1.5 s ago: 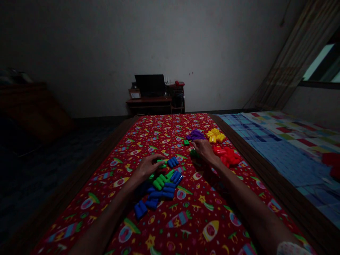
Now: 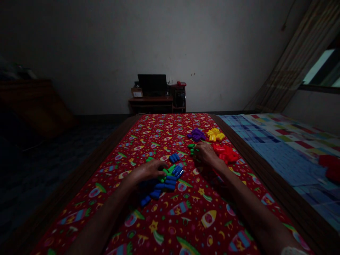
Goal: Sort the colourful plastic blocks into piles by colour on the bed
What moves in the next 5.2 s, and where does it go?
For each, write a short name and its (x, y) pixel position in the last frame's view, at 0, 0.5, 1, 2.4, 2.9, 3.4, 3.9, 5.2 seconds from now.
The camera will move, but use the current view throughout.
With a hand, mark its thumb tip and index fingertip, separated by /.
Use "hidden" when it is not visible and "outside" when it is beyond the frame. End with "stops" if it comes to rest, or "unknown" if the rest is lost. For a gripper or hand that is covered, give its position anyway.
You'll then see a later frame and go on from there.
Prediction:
green plastic block: (166, 172) (173, 155) (196, 150) hidden hidden hidden hidden hidden
green plastic block: hidden hidden hidden (174, 156) (198, 147) hidden hidden hidden
green plastic block: (150, 160) (150, 160) (150, 160) (150, 160) (150, 161) (176, 159) (204, 149) hidden
left hand: (165, 175)/(168, 170) (174, 156)/(174, 152) (175, 170)/(175, 167) (174, 158)/(174, 151) (156, 162)/(156, 160) (175, 157)/(174, 153) (153, 169)/(154, 167) (156, 162)/(156, 156)
right hand: (197, 152)/(195, 151) (175, 160)/(174, 161) (200, 146)/(202, 149) (180, 153)/(177, 153) (204, 157)/(201, 154) (178, 163)/(174, 159) (204, 150)/(199, 146) (201, 144)/(202, 146)

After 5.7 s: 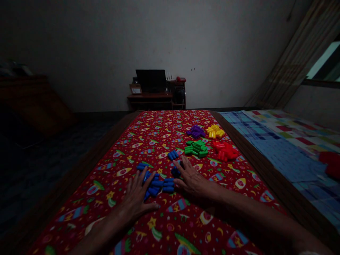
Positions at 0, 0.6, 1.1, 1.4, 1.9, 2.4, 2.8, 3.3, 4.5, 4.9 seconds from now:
blue plastic block: (173, 155) (178, 160) (182, 164) (209, 165) (217, 168) (217, 168) (217, 168) hidden hidden hidden
blue plastic block: (177, 170) (182, 174) (187, 178) (187, 178) (186, 179) (214, 168) (218, 173) hidden hidden hidden
blue plastic block: (168, 185) (168, 183) (170, 187) (170, 187) (170, 187) (170, 187) (169, 187) (187, 182) (187, 182) hidden
blue plastic block: hidden hidden hidden hidden hidden hidden hidden hidden (169, 168) (179, 168)
left hand: (156, 205)/(154, 174) (163, 157)/(160, 147) (165, 162)/(168, 157) (165, 163)/(168, 159) (166, 163)/(169, 161) (164, 162)/(168, 159) (162, 160)/(165, 154) (163, 161)/(166, 156) (164, 162)/(167, 152) (166, 164)/(170, 156)
right hand: (175, 185)/(173, 163) (163, 160)/(160, 159) (182, 162)/(176, 157) (210, 163)/(205, 160) (187, 182)/(178, 175) (212, 175)/(207, 170) (168, 185)/(164, 178) (208, 171)/(204, 168) (186, 181)/(178, 172) (186, 174)/(180, 167)

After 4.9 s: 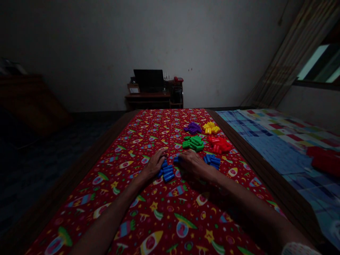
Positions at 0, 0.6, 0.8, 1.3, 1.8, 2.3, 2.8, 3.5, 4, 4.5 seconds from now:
blue plastic block: (164, 164) (166, 165) (177, 164) (207, 169) hidden hidden hidden hidden hidden hidden
blue plastic block: hidden (159, 176) (159, 175) (159, 173) (184, 166) (205, 168) hidden hidden hidden hidden
blue plastic block: (168, 174) (168, 174) (168, 174) (168, 174) (168, 174) (172, 176) (196, 169) (211, 162) (205, 163) hidden
left hand: (165, 157)/(169, 150) (168, 160)/(168, 157) (178, 159)/(176, 156) (159, 178)/(161, 171) (183, 167)/(183, 163) (171, 171)/(172, 168) (187, 173)/(187, 169) (189, 176)/(188, 163) (175, 159)/(176, 159) (142, 149)/(144, 147)
right hand: (184, 165)/(178, 159) (191, 166)/(186, 159) (180, 171)/(177, 157) (212, 174)/(205, 163) (191, 178)/(185, 162) (212, 164)/(208, 161) (197, 171)/(192, 168) (203, 169)/(196, 161) (206, 166)/(202, 165) (230, 132)/(226, 134)

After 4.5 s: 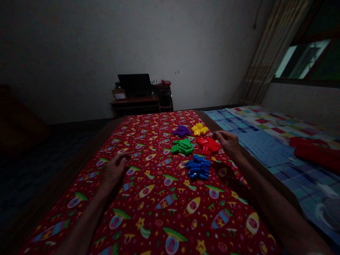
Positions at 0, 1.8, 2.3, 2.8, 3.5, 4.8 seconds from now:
pile of purple blocks: (182, 132) (182, 132) (182, 132) (166, 140) (149, 161) hidden
pile of yellow blocks: (200, 130) (200, 130) (188, 132) (176, 134) (165, 153) hidden
pile of red blocks: (209, 145) (209, 145) (209, 145) (194, 147) (188, 157) (175, 158)
pile of green blocks: (182, 147) (182, 147) (182, 147) (176, 150) (167, 173) hidden
pile of blue blocks: (198, 167) (198, 167) (198, 167) (198, 167) (198, 167) (142, 171)
left hand: (126, 160)/(130, 157) (102, 167)/(103, 164) unknown
right hand: (216, 133)/(213, 136) (223, 132)/(220, 133) unknown

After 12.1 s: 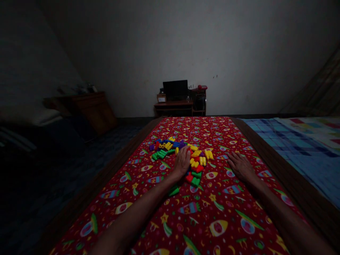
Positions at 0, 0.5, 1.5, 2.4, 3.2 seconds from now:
heap of mixed colourful blocks: (183, 159) (185, 160) (189, 159) (191, 156) (196, 160)
left hand: (188, 152)/(191, 148) (155, 135)/(158, 137) (188, 197)/(198, 185) (160, 154)/(162, 148) (192, 129)/(195, 131)

